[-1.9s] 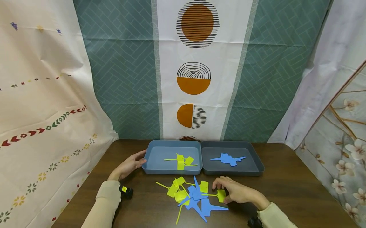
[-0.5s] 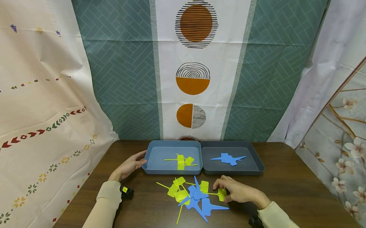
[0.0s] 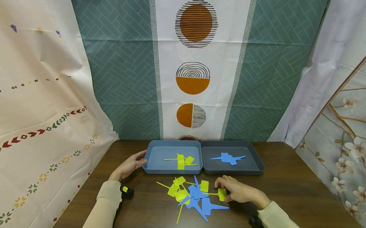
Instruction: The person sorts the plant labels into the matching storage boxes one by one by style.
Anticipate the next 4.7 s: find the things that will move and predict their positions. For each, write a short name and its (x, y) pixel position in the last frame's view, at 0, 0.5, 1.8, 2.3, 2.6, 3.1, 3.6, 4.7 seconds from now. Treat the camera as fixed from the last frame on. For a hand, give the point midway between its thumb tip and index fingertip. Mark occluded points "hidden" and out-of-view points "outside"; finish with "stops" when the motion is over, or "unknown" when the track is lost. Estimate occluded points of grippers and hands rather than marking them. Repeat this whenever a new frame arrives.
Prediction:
yellow-green plant label: (221, 194) (221, 194) (220, 194) (218, 189) (212, 193) (209, 196) (208, 195) hidden
right hand: (218, 196) (220, 196) (219, 195) (211, 193) (208, 195) (209, 198) (209, 195) (207, 193)

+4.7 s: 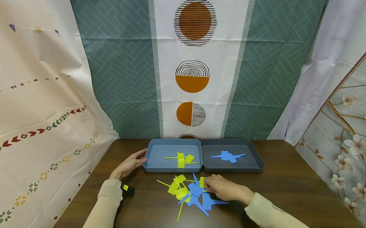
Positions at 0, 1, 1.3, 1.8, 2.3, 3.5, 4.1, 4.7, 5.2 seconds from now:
yellow-green plant label: hidden (220, 185) (220, 182) (216, 170) (209, 163) (188, 163) stops
right hand: (207, 191) (208, 177) (209, 171) (206, 158) (200, 149) (187, 140) (192, 155) (194, 178) (194, 189)

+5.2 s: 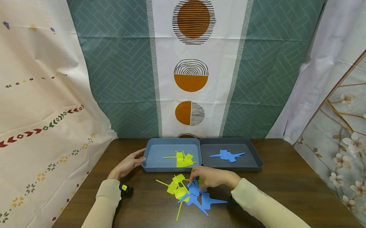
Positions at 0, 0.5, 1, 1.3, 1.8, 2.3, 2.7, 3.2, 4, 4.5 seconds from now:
blue T-shaped plant label: (197, 187) (196, 188) (195, 189) (193, 189) (191, 188) (190, 186) (197, 174) (216, 153) (232, 147) (231, 156)
right hand: (193, 188) (194, 192) (191, 193) (188, 193) (186, 187) (188, 182) (194, 169) (213, 148) (229, 139) (230, 140)

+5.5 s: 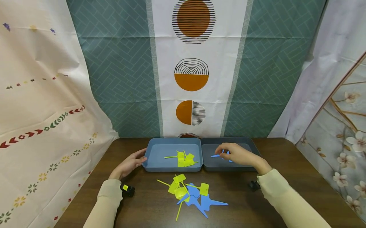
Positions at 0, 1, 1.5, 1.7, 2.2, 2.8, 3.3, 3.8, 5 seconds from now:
yellow-green plant label: (204, 189) (204, 189) (203, 188) (203, 188) (205, 187) (205, 182) (205, 179) (205, 174) (197, 146)
right hand: (216, 156) (202, 181) (198, 190) (198, 191) (200, 189) (199, 182) (199, 178) (200, 174) (194, 143)

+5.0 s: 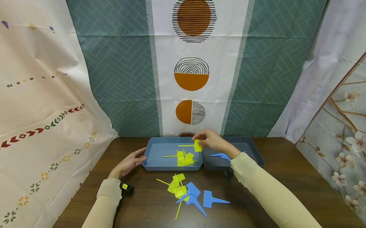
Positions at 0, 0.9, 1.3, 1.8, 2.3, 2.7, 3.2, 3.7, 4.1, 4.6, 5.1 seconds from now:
yellow-green plant label: (197, 146) (188, 145) (188, 161) stops
right hand: (194, 142) (184, 137) (186, 137) (187, 146) (188, 162) (190, 173) (190, 180) (190, 187) (189, 190) (189, 190) (191, 183)

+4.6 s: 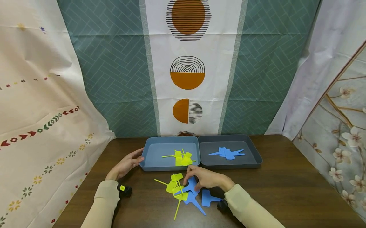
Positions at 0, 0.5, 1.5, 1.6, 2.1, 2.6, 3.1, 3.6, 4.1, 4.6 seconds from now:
blue T-shaped plant label: (192, 186) (194, 184) (207, 166) (209, 164) (221, 151) (232, 141) (239, 137) (234, 151) stops
right hand: (187, 189) (189, 182) (203, 163) (205, 161) (218, 149) (229, 138) (235, 132) (236, 133) (234, 135) (228, 138)

